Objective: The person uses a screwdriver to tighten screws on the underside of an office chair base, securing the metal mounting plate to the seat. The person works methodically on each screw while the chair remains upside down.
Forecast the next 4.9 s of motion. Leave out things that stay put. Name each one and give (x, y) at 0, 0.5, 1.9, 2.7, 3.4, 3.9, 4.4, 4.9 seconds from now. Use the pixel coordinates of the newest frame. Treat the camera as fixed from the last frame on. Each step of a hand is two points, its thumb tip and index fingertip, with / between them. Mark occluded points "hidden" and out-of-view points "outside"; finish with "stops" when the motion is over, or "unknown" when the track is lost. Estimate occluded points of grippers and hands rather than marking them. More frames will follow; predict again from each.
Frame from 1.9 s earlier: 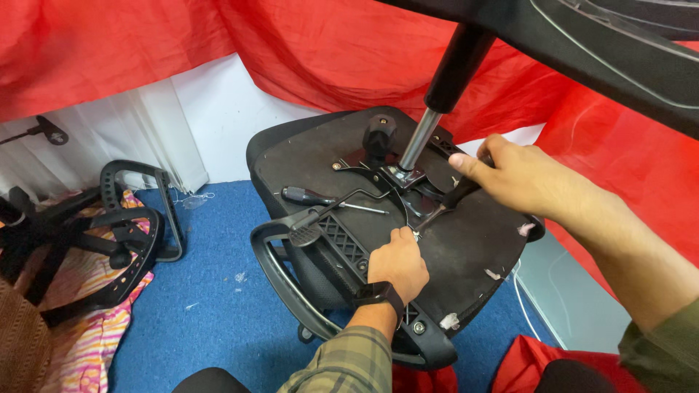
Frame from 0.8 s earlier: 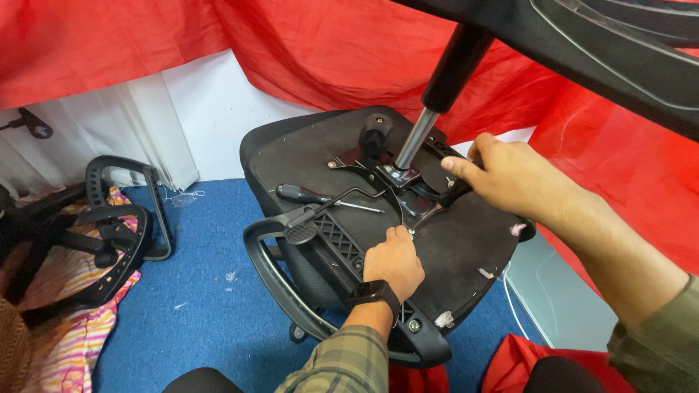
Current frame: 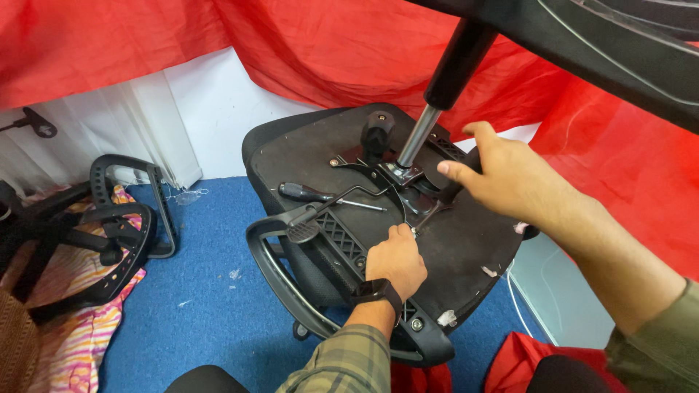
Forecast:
black-handled screwdriver: (450, 192) (453, 194) (450, 195) (467, 198) (467, 229) (470, 230) (464, 238) (463, 239)
left hand: (417, 257)/(405, 240) (418, 257)/(406, 241) (417, 257)/(405, 239) (414, 253)/(404, 238) (411, 243)/(405, 233) (406, 236)/(404, 227) (410, 238)/(408, 228) (416, 247)/(408, 228)
right hand: (449, 168)/(472, 139) (465, 174)/(480, 172) (469, 192)/(459, 187) (487, 181)/(496, 181) (483, 231)/(481, 232) (483, 232)/(485, 228) (477, 236)/(477, 235) (474, 241)/(476, 236)

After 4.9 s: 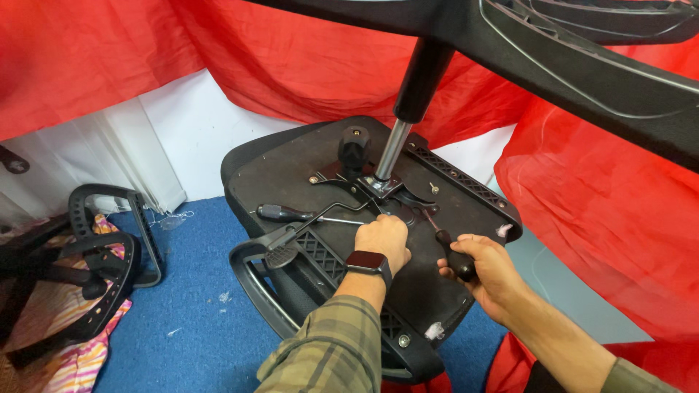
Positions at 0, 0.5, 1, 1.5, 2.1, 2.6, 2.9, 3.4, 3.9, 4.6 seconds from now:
black-handled screwdriver: (447, 242) (445, 242) (449, 214) (442, 201) (435, 203) (428, 200) (429, 204) (432, 202) stops
left hand: (402, 253)/(392, 235) (405, 244)/(395, 240) (391, 242)/(398, 237) (392, 245)/(397, 236) stops
right hand: (456, 244)/(458, 238) (455, 244)/(456, 239) (459, 213)/(470, 201) (447, 185)/(464, 178) (432, 178)/(454, 177) (436, 192)/(434, 143) (435, 208)/(426, 190) (418, 187)/(440, 127) (434, 176)/(452, 171) (423, 175)/(453, 172)

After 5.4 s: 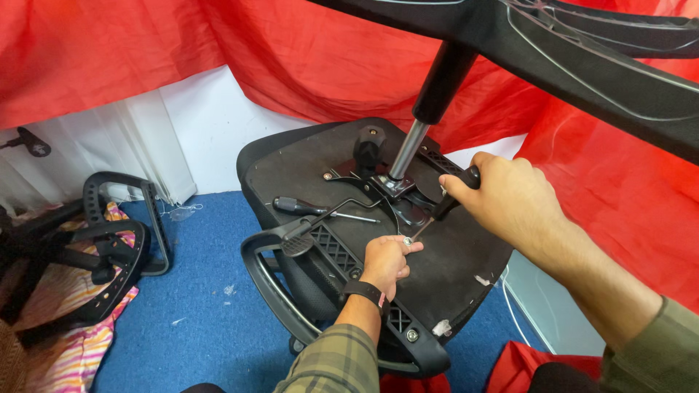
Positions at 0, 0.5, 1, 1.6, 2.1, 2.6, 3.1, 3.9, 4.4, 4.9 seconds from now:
black-handled screwdriver: (446, 204) (436, 206) (437, 203) (475, 209) (470, 235) (437, 237) (430, 247) (430, 251) (424, 269) (417, 277)
silver screw with washer: (407, 241) (409, 241) (414, 242) hidden hidden (366, 276) stops
left hand: (403, 249)/(408, 240) (404, 248)/(410, 240) (403, 249)/(409, 239) (403, 237)/(403, 234) (397, 246)/(383, 240) (355, 258)/(322, 261) (347, 255)/(332, 287) (326, 235)/(317, 266) (331, 241)/(320, 261) (362, 276)/(351, 293)
right hand: (447, 183)/(479, 179) (448, 205)/(428, 193) (436, 198)/(433, 152) (504, 190)/(509, 197) (502, 224)/(505, 225) (456, 229)/(461, 218) (448, 236)/(456, 226) (447, 238)/(452, 225) (433, 253)/(445, 247) (417, 246)/(444, 249)

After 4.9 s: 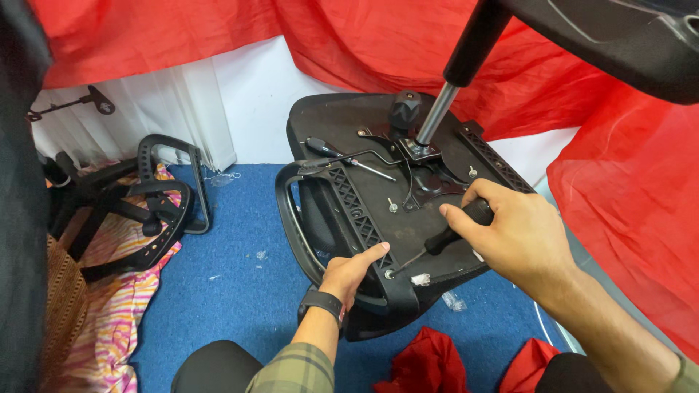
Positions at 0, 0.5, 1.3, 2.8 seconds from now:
black-handled screwdriver: (441, 240) (434, 233) (410, 231) (398, 227)
left hand: (386, 244)/(373, 262) (385, 242)/(365, 260) (366, 227)/(352, 254) (366, 239)/(361, 257)
right hand: (443, 209)/(470, 216) (431, 215)/(459, 208) (413, 224)/(436, 197) (400, 217)/(396, 192)

